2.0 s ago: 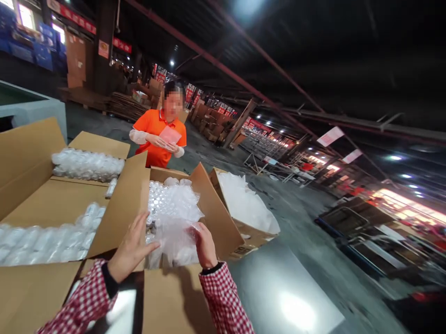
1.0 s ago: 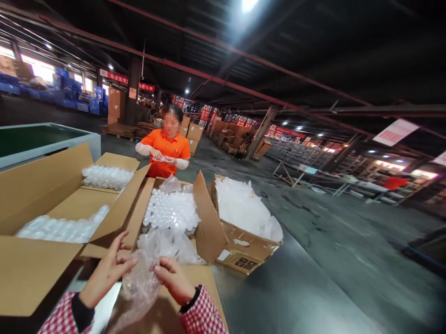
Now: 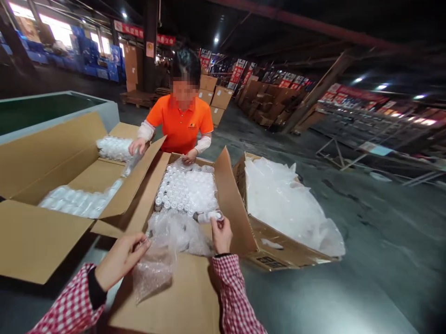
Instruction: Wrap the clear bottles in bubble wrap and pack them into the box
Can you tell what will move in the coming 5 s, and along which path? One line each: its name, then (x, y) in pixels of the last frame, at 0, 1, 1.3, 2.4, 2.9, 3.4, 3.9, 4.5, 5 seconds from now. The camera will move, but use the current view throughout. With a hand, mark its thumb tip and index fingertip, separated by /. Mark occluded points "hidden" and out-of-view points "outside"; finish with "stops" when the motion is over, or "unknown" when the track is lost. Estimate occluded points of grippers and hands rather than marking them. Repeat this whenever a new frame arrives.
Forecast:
bubble wrap pouch: (155, 264) outside outside (61, 177) (88, 177) (104, 177) hidden hidden hidden
clear bottle with white cap: (209, 216) outside outside (61, 178) (88, 177) (104, 177) hidden hidden hidden
bubble wrap pouch: hidden hidden hidden hidden hidden hidden (151, 225) (136, 285) (151, 276)
left hand: (152, 243)/(144, 254) (133, 264)/(132, 271) (93, 282)/(104, 245) (89, 190)/(92, 178) unknown
right hand: (212, 218)/(215, 215) (154, 310)/(171, 246) (129, 282)/(124, 271) (126, 202)/(133, 197) (168, 233)/(167, 231) (159, 215)/(157, 212) (160, 213)/(155, 212) (159, 252)/(164, 246) (180, 237)/(179, 240)

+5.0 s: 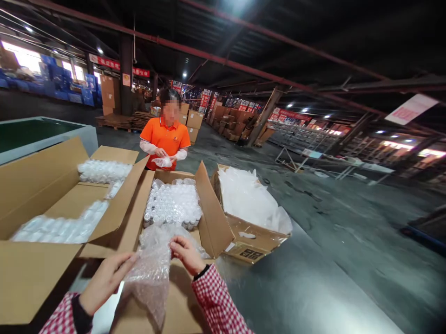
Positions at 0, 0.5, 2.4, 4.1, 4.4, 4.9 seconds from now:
bubble wrap pouch: (152, 274) (153, 275) (99, 286) hidden (79, 204) (77, 207)
clear bottle with white cap: hidden hidden (95, 311) hidden (79, 204) (77, 207)
left hand: (138, 258)/(140, 261) (142, 253)/(145, 243) (82, 301)/(100, 283) unknown
right hand: (173, 237)/(172, 242) (177, 219)/(179, 222) (119, 297)/(106, 291) (145, 236)/(147, 238) (145, 232)/(149, 223) (157, 226)/(160, 224)

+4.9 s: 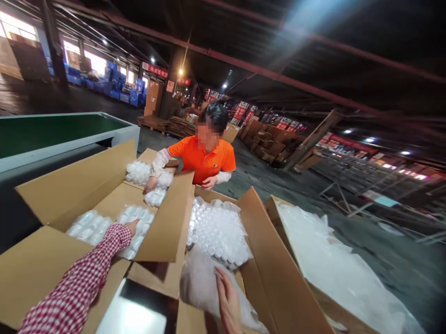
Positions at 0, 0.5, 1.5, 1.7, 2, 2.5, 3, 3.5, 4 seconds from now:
bubble wrap pouch: (204, 280) outside outside outside outside outside outside outside outside
clear bottle with white cap: hidden hidden hidden hidden (249, 269) (256, 281) outside outside outside
left hand: (144, 226)/(143, 222) (193, 294)/(190, 261) outside unknown
right hand: (218, 277)/(215, 269) (258, 309)/(249, 298) outside (241, 314)/(236, 307) (247, 259)/(246, 259) (259, 284)/(260, 279) outside outside outside

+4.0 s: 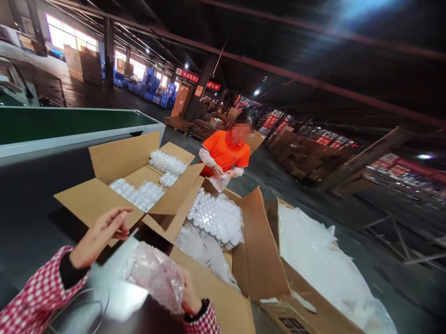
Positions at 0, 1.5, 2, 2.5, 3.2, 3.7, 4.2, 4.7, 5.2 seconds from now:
bubble wrap pouch: hidden hidden (192, 235) (199, 240) (170, 280) (163, 267) (160, 243) (165, 245) (169, 283)
clear bottle with white cap: hidden hidden hidden hidden hidden (203, 225) (198, 220) (173, 242) (168, 293)

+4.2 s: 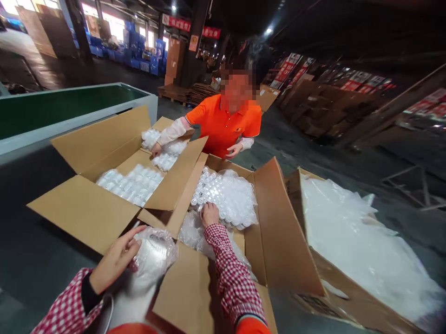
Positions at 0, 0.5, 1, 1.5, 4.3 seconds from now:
bubble wrap pouch: (152, 257) (156, 261) outside hidden hidden
clear bottle with white cap: (203, 208) (163, 266) outside hidden hidden
left hand: (142, 239)/(145, 228) (158, 238)/(159, 248) (152, 300)/(162, 286) outside/(89, 331) unknown
right hand: (202, 210)/(202, 206) (168, 283)/(165, 257) outside/(180, 293) unknown

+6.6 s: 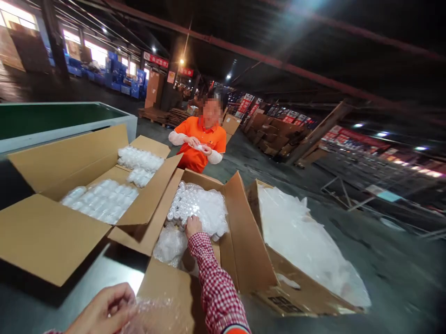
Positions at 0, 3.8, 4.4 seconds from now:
bubble wrap pouch: (150, 315) (137, 333) (82, 177)
clear bottle with white cap: (191, 217) outside (82, 177)
left hand: (139, 303)/(132, 313) outside (82, 181)/(83, 176)
right hand: (183, 222)/(185, 218) (140, 325)/(136, 315) (152, 271)/(156, 267)

